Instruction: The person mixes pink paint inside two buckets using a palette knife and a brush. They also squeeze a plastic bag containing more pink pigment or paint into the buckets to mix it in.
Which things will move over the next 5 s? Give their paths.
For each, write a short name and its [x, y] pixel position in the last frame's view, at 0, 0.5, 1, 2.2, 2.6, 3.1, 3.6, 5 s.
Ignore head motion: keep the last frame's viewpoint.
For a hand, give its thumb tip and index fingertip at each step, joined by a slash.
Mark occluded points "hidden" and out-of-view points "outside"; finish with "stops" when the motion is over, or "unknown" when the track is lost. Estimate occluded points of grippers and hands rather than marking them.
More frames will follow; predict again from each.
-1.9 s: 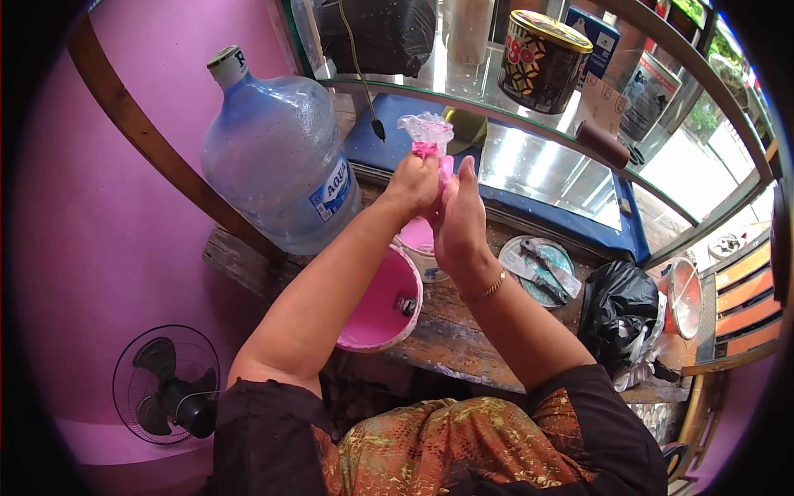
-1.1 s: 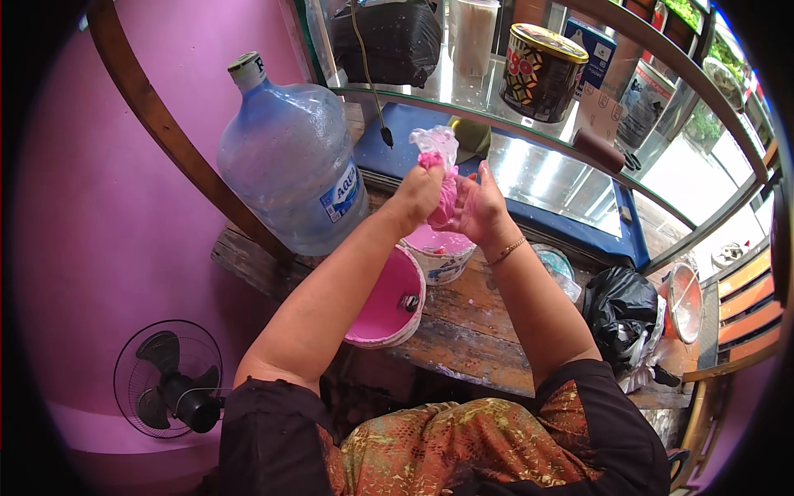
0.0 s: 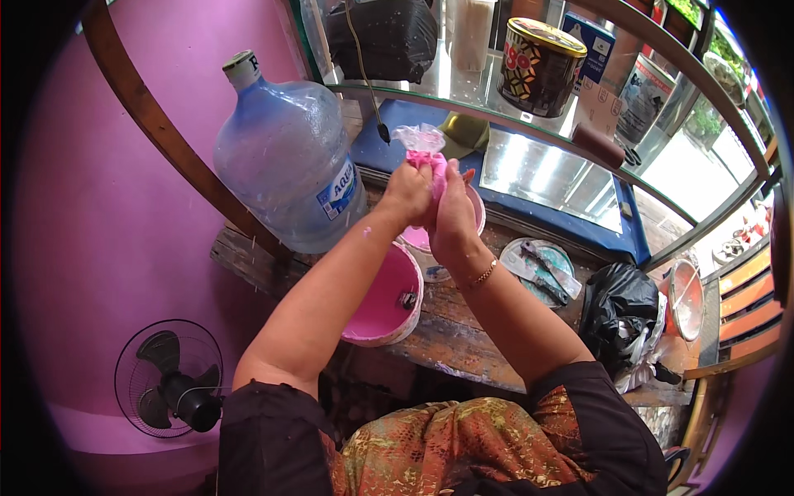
clear plastic bag of pink paint: [426, 159] [426, 165] [372, 223] [360, 248] [361, 250] [355, 219] [361, 217] [381, 230]
left hand: [430, 165]/[430, 171] [435, 170]/[440, 166] [357, 218]/[378, 197] [358, 247]/[360, 232] [371, 250]/[380, 222] [367, 227]/[371, 209] [369, 220]/[369, 209] [376, 249]/[381, 233]
right hand: [451, 162]/[428, 165] [450, 168]/[416, 198] [419, 204]/[411, 200] [390, 242]/[387, 230] [372, 256]/[365, 256] [350, 276]/[348, 265] [351, 274]/[352, 267] [353, 281]/[356, 268]

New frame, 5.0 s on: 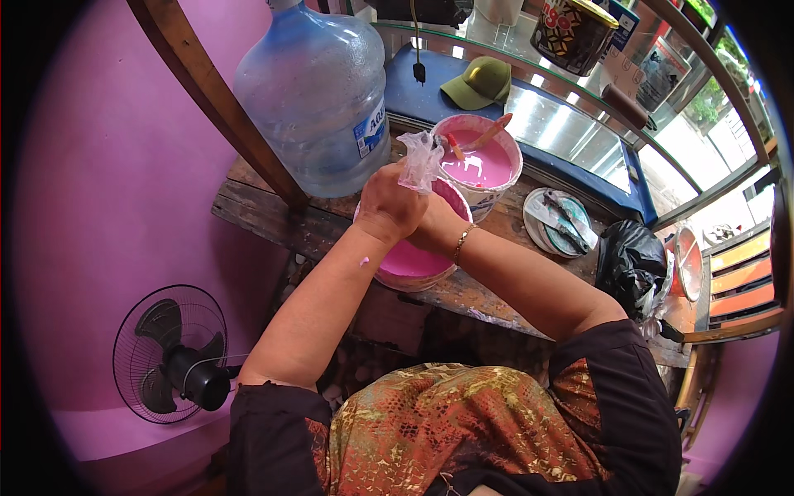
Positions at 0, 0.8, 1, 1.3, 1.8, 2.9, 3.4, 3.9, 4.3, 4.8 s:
clear plastic bag of pink paint: [419, 167] [347, 141] [348, 128] [375, 143] [353, 131] [350, 120] [368, 138] [393, 183] [399, 191] hidden
left hand: [418, 185]/[424, 168] [366, 123]/[381, 133] [369, 117]/[379, 123] [396, 134]/[397, 131] [378, 109]/[383, 132] [364, 91]/[363, 90] [378, 126]/[386, 112] [407, 224]/[408, 196] [401, 212]/[389, 199] [382, 176]/[391, 169]
right hand: [386, 223]/[388, 209] [390, 198]/[393, 181] [382, 196]/[389, 182] [379, 212]/[384, 194] [381, 192]/[378, 192] [386, 202]/[415, 216] [378, 208]/[406, 222] [403, 194]/[395, 198] [399, 189]/[387, 185] [395, 211]/[393, 202]

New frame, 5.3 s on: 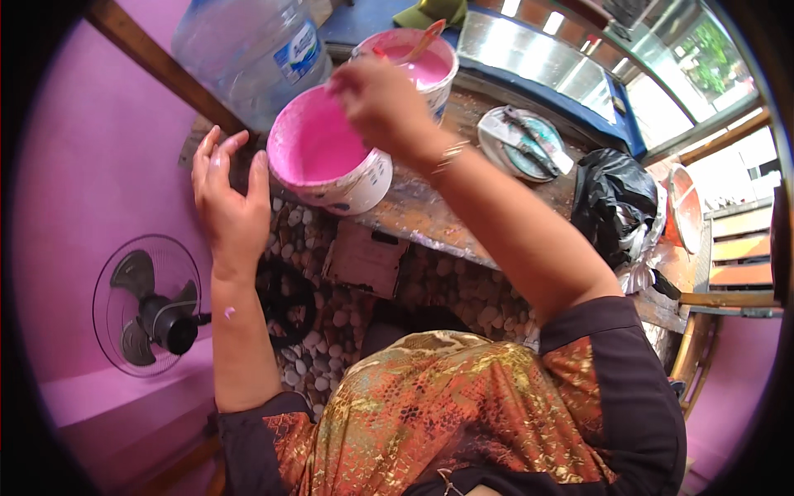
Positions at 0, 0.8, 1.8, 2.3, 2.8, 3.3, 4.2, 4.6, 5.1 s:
metal putty knife with dark handle: [366, 147] [366, 147] [366, 147] [366, 147] [366, 147] [366, 147] hidden hidden [316, 155]
left hand: [256, 154]/[241, 136] [302, 364]/[294, 353] [270, 344]/[263, 333] [235, 258]/[231, 238] [275, 146]/[279, 145] [313, 129]/[311, 133] [299, 201]/[261, 178] [324, 200]/[278, 174] [328, 202]/[281, 177]
right hand: [343, 89]/[337, 86] [412, 309]/[420, 307] [364, 296]/[371, 287] [345, 179]/[361, 178] [351, 153]/[359, 152] [286, 222]/[238, 170] [352, 146]/[359, 140] [339, 133]/[344, 134] [335, 144]/[333, 143]

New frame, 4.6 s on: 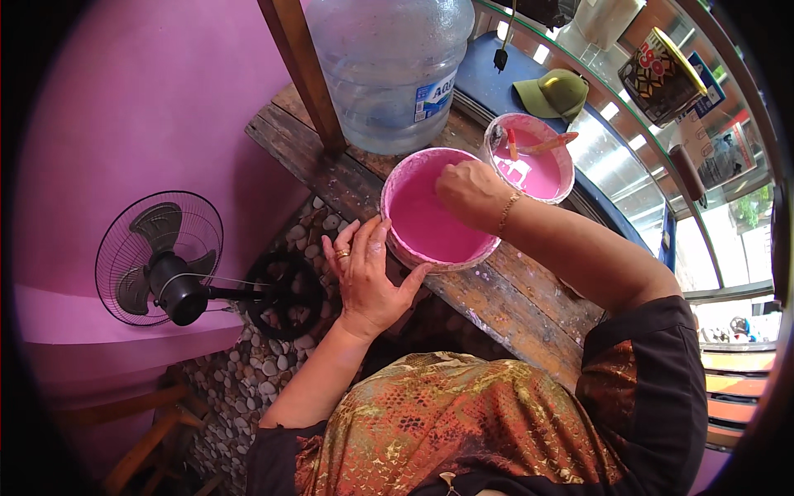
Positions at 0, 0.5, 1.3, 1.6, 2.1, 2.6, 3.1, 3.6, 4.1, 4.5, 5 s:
metal putty knife with dark handle: hidden [422, 210] [419, 211] [422, 205] [427, 194] [418, 225] [483, 208] [483, 208] [483, 208] [457, 207] [476, 205]
left hand: [423, 265]/[389, 222] [425, 268]/[389, 224] [425, 267]/[389, 224] [425, 267]/[389, 224] [424, 266]/[389, 223] [423, 266]/[389, 223] [436, 270]/[418, 198] [440, 270]/[446, 215] [424, 257]/[437, 211] [388, 232]/[379, 234] [413, 242]/[405, 184]
right hand: [450, 197]/[452, 199] [443, 207]/[439, 202] [440, 210]/[440, 206] [461, 210]/[464, 212] [441, 204]/[445, 202] [439, 220]/[440, 215] [389, 243]/[395, 184] [407, 173]/[423, 136] [387, 227]/[389, 172] [466, 204]/[478, 206] [354, 285]/[353, 193]

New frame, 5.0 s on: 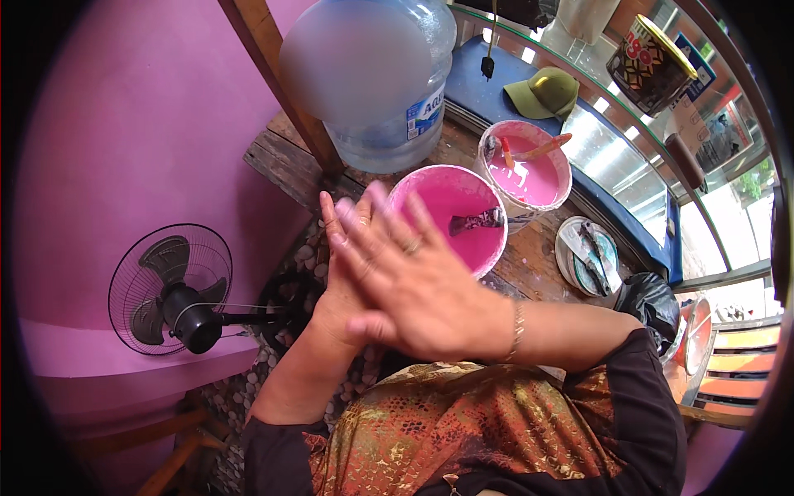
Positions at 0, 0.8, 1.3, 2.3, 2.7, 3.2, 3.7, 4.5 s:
metal putty knife with dark handle: [479, 221] [463, 222] [438, 202] [442, 207] [444, 209] [427, 231] [430, 228] [434, 222]
left hand: [421, 261]/[409, 205] [405, 265]/[389, 219] [435, 280]/[394, 228] [438, 278]/[391, 220] [439, 276]/[396, 216] stops
right hand: [366, 307]/[360, 221] [482, 227]/[487, 224] [455, 205]/[460, 208] [472, 234]/[478, 237] [455, 212]/[463, 214] [448, 229]/[456, 229] [461, 249]/[466, 248] [450, 225]/[455, 223]

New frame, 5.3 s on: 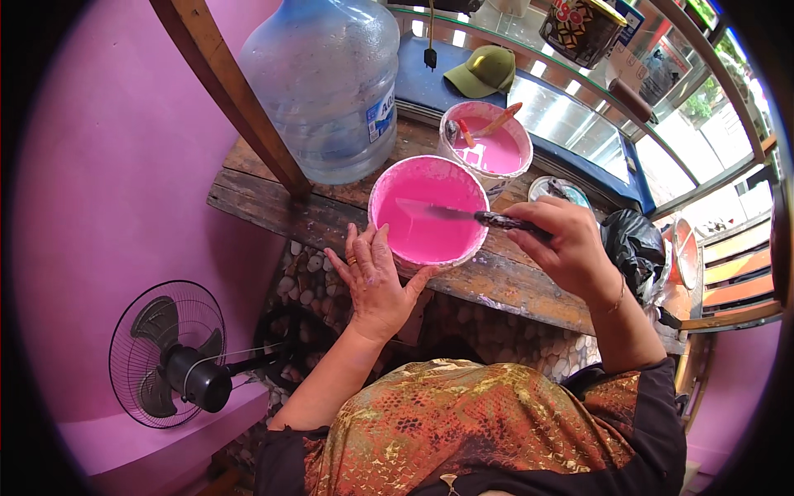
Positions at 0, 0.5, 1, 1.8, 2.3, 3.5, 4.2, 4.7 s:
metal putty knife with dark handle: [478, 217] [479, 232] [469, 250] [443, 257] [447, 258] [439, 254] [439, 250] [441, 246]
wooden paintbrush with red-tipped handle: [466, 134] [466, 134] [466, 134] [466, 134] [484, 131] [527, 138] [571, 160] [550, 160]
left hand: [432, 269]/[380, 226] [424, 268]/[382, 230] [453, 240]/[465, 258] [433, 275]/[427, 274] [436, 279]/[430, 278] [428, 279]/[420, 272] [428, 276]/[422, 269] [432, 268]/[427, 262]
right hand: [514, 242]/[510, 224] [509, 260]/[515, 252] [469, 299]/[464, 267] [486, 129]/[488, 128] [472, 131]/[474, 130] [559, 127]/[550, 128] [590, 164]/[585, 162] [580, 152]/[579, 157]

